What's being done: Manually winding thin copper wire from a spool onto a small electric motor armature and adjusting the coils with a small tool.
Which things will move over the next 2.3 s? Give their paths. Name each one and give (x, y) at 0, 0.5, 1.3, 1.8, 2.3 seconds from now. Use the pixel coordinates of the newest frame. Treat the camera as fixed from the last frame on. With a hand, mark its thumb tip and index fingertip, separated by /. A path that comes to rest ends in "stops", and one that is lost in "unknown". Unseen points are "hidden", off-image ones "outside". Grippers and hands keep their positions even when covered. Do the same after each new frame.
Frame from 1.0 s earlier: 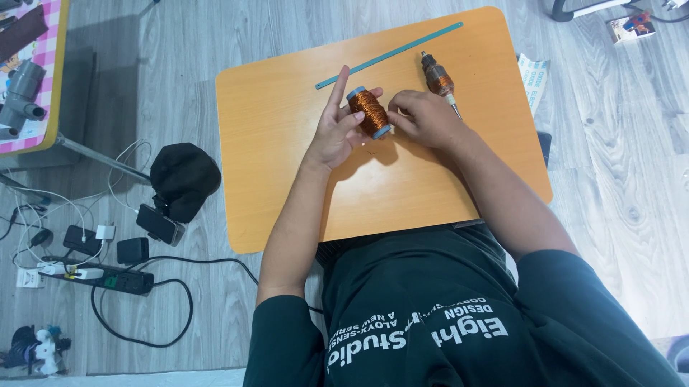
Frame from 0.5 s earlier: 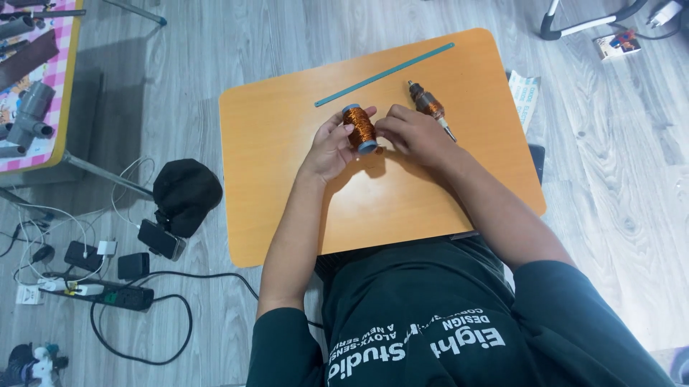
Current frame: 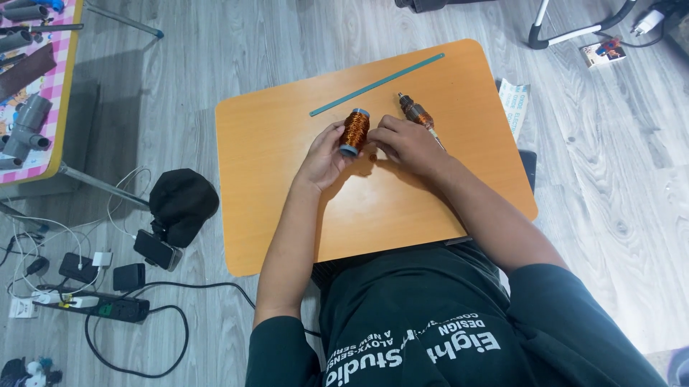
spool of copper wire: (354, 132) (351, 128) (356, 142) (366, 150) (353, 126)
small motor armature: (419, 116) (419, 116) (419, 116) (405, 124) (390, 147)
left hand: (344, 128)/(351, 119) (356, 134)/(345, 119) (366, 154)/(360, 130) (366, 156)/(366, 138) (358, 141)/(342, 122)
right hand: (371, 143)/(368, 140) (370, 145)/(366, 140) (379, 148)/(378, 148) (379, 133)/(382, 132) (375, 146)/(382, 143)

